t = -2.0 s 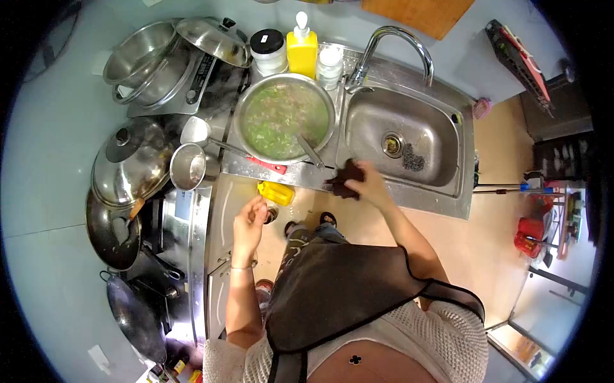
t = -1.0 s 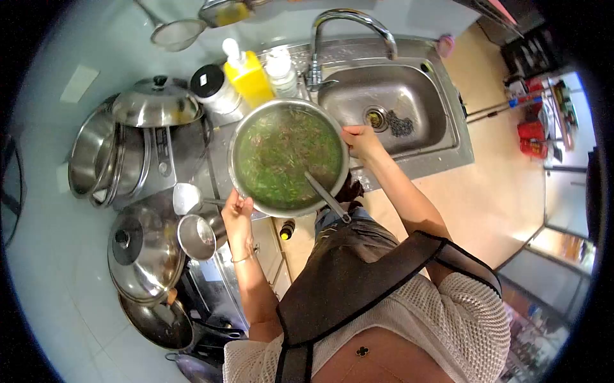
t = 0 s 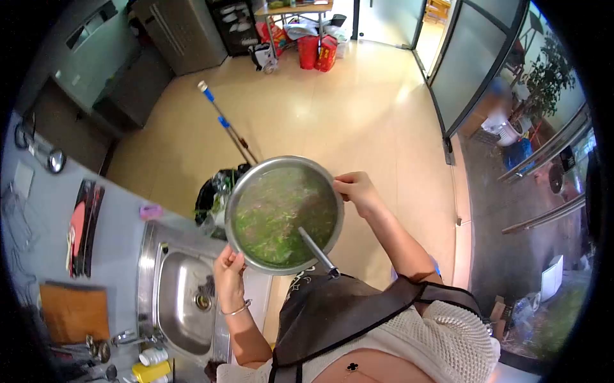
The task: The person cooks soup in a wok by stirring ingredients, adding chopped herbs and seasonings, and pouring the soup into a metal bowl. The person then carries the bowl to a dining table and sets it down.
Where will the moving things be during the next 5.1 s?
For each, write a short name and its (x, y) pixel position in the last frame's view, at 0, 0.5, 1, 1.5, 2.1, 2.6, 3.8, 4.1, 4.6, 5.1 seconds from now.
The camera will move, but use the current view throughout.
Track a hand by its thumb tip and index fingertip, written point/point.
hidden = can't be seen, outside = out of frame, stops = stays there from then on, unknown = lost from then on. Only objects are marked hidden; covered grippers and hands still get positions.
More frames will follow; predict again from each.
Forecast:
metal bowl of green soup with ladle: (284, 215) (381, 70) (409, 31) (409, 13) (417, 1) outside (478, 20) (493, 30) (511, 43) (517, 53)
left hand: (243, 253)/(238, 238) (342, 81)/(344, 77) (383, 32)/(385, 32) (394, 11)/(394, 11) outside/(403, 0) outside (471, 15)/(472, 17) (485, 25)/(487, 27) (503, 38)/(504, 39) (511, 48)/(511, 48)
right hand: (334, 183)/(331, 186) (417, 82)/(414, 83) (432, 43)/(430, 44) (428, 24)/(427, 25) (430, 8)/(429, 8) (440, 5)/(439, 5) (486, 27)/(485, 27) (500, 37)/(499, 37) (518, 49)/(517, 49) (524, 59)/(524, 59)

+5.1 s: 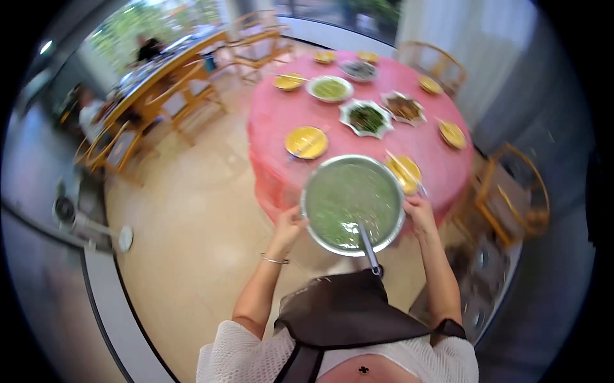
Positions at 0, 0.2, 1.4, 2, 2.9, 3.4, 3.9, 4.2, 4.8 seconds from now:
metal bowl of green soup with ladle: (353, 205) (355, 182) (355, 163) stops
left hand: (309, 220)/(309, 204) (319, 200)/(317, 186) (428, 144)/(422, 136) (415, 148)/(410, 139) (447, 158)/(437, 151) (426, 197)/(417, 196) (360, 201)/(349, 204) (352, 196)/(340, 198) (350, 196)/(345, 193)
right hand: (401, 201)/(398, 201) (397, 174)/(395, 176) (417, 122)/(416, 123) (412, 125)/(410, 127) (387, 124)/(384, 122) (386, 143)/(388, 143) (386, 135)/(381, 139) (377, 136)/(374, 138) (371, 135)/(370, 139)

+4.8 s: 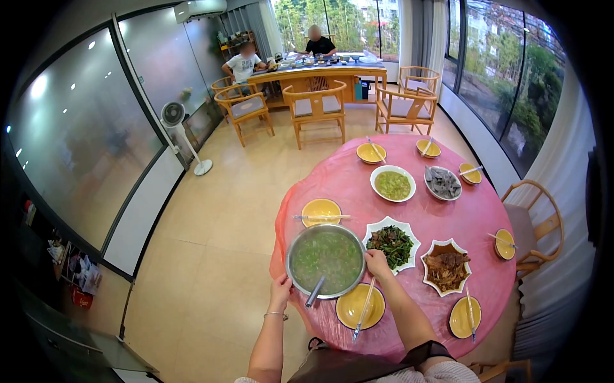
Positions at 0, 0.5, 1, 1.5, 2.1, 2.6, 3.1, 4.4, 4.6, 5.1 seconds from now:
metal bowl of green soup with ladle: (326, 260) (326, 261) (325, 261) (326, 261) (325, 260) (326, 261) (326, 259) (430, 212) stops
left hand: (291, 277)/(293, 272) (292, 277)/(294, 271) (290, 275)/(291, 272) (292, 274)/(294, 272) (291, 275)/(294, 274) (291, 274)/(293, 267) (291, 272)/(293, 266) (401, 211)/(403, 204) (403, 207)/(405, 202) (406, 210)/(408, 205)
right hand: (365, 254)/(364, 256) (364, 250)/(362, 251) (397, 248)/(396, 249) (406, 265)/(407, 270) (404, 270)/(407, 270) (364, 257)/(360, 261) (361, 256)/(360, 257) (457, 219)/(454, 220) stops

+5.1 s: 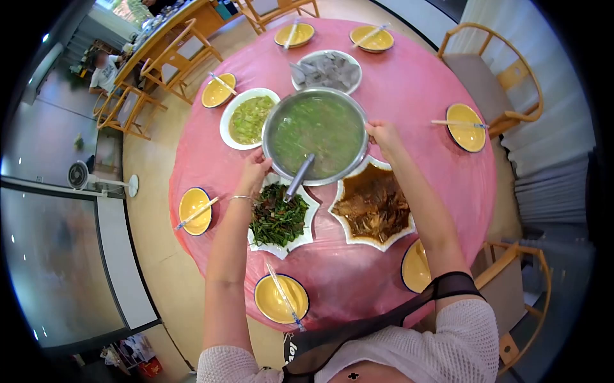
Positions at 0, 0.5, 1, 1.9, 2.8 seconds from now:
left hand: (272, 156)/(274, 145) (268, 220)/(265, 205) (270, 345)/(272, 343) outside outside
right hand: (366, 125)/(361, 127) (388, 159)/(394, 163) (399, 195)/(405, 200) unknown

